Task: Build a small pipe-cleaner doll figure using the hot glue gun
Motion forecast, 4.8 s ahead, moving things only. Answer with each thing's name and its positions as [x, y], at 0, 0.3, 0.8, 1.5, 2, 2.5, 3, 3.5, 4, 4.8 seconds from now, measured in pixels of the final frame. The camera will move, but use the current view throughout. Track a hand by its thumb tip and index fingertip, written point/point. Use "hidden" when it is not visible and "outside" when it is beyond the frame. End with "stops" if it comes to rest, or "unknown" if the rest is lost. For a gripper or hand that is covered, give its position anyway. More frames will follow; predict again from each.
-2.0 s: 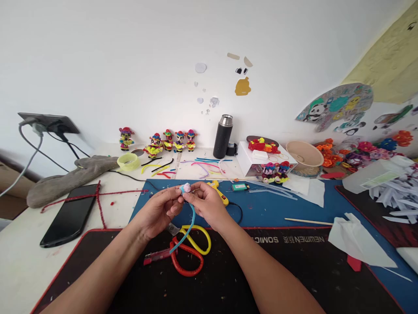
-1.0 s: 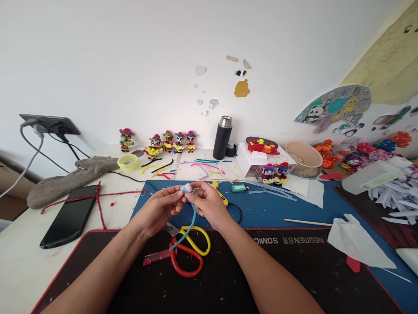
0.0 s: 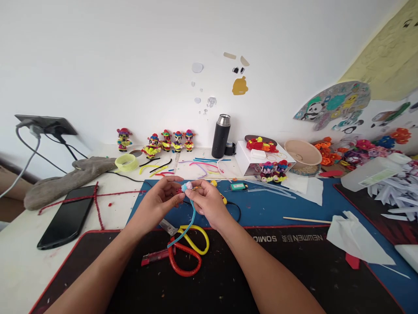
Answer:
left hand: [189, 193]/[184, 182] [191, 194]/[187, 188] [189, 192]/[183, 185] [185, 188]/[180, 184] [183, 188]/[180, 186] [182, 188]/[181, 187] [182, 187]/[182, 189] [182, 188]/[182, 190] [183, 189]/[183, 192] [181, 188]/[180, 193]
right hand: [183, 189]/[189, 188] [182, 190]/[189, 188] [181, 191]/[185, 190] [181, 192]/[185, 198] [180, 194]/[184, 200] [182, 194]/[185, 199] [182, 192]/[186, 198] stops

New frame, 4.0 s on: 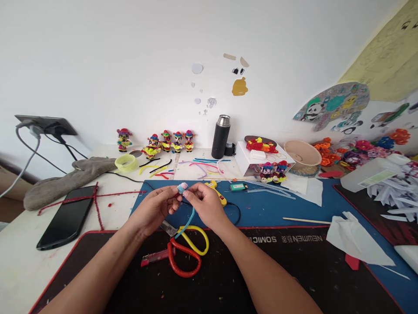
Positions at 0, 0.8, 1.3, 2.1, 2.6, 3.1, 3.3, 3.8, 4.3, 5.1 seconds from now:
left hand: [183, 189]/[182, 193] [181, 189]/[180, 194] [182, 191]/[180, 199] [186, 195]/[185, 188] [182, 191]/[178, 184] [183, 189]/[179, 185] stops
right hand: [183, 192]/[187, 196] [183, 191]/[187, 196] [182, 192]/[181, 191] [183, 189]/[186, 193] [182, 192]/[184, 197] [183, 192]/[184, 199] [182, 193]/[185, 200] [181, 194]/[184, 203] [185, 185]/[188, 200] [181, 192]/[183, 206]

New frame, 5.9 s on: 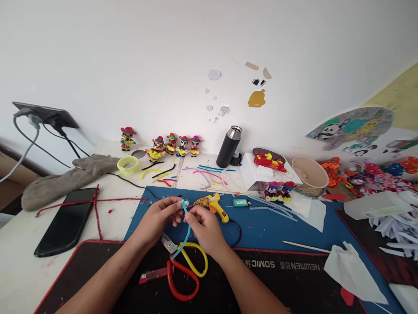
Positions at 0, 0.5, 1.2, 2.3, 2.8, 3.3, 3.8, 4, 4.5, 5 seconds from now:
left hand: [186, 203]/[185, 203] [186, 205]/[186, 206] [186, 205]/[184, 214] [190, 216]/[190, 203] [190, 215]/[189, 209] [187, 210]/[185, 202] [184, 208]/[183, 201] [184, 208]/[183, 201] [183, 207]/[182, 200] [187, 206]/[183, 201]
right hand: [184, 213]/[188, 222] [185, 213]/[188, 221] [187, 210]/[189, 214] [192, 207]/[194, 209] [190, 209]/[192, 212] [189, 209]/[189, 217] [188, 210]/[191, 220] [188, 210]/[191, 220] [189, 210]/[194, 223] [189, 210]/[195, 223]

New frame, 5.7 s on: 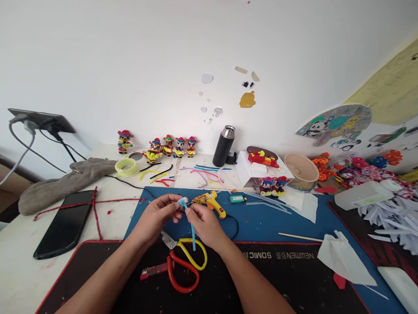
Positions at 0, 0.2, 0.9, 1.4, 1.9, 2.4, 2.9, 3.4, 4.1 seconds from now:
left hand: [184, 204]/[183, 200] [183, 204]/[183, 200] [183, 205]/[184, 204] [183, 201]/[185, 206] [186, 203]/[192, 202] [188, 202]/[186, 200] [187, 209]/[187, 200] [186, 207]/[185, 202] [185, 204]/[182, 199]
right hand: [185, 209]/[191, 220] [184, 208]/[191, 220] [185, 207]/[192, 218] [186, 205]/[187, 213] [188, 203]/[188, 210] [189, 203]/[189, 210] [188, 204]/[189, 211] [186, 207]/[187, 215] [186, 205]/[189, 216]

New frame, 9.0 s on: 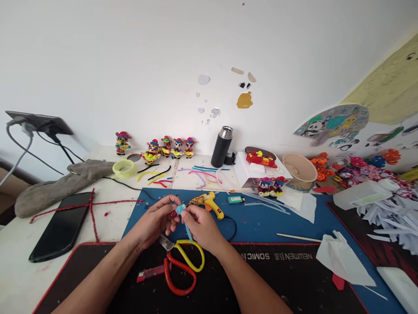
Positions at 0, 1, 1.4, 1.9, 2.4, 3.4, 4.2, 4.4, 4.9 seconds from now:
small pipe-cleaner doll with light blue strand: [180, 209] [179, 209] [180, 208] [181, 209] [182, 210] [182, 210] [177, 202] [175, 200] [174, 199]
left hand: [180, 205]/[178, 204] [181, 203]/[179, 203] [180, 202]/[181, 203] [182, 202]/[181, 204] [183, 202]/[183, 205] [188, 211]/[186, 208] [181, 203]/[179, 198] [179, 201]/[177, 195] [179, 201]/[174, 196]

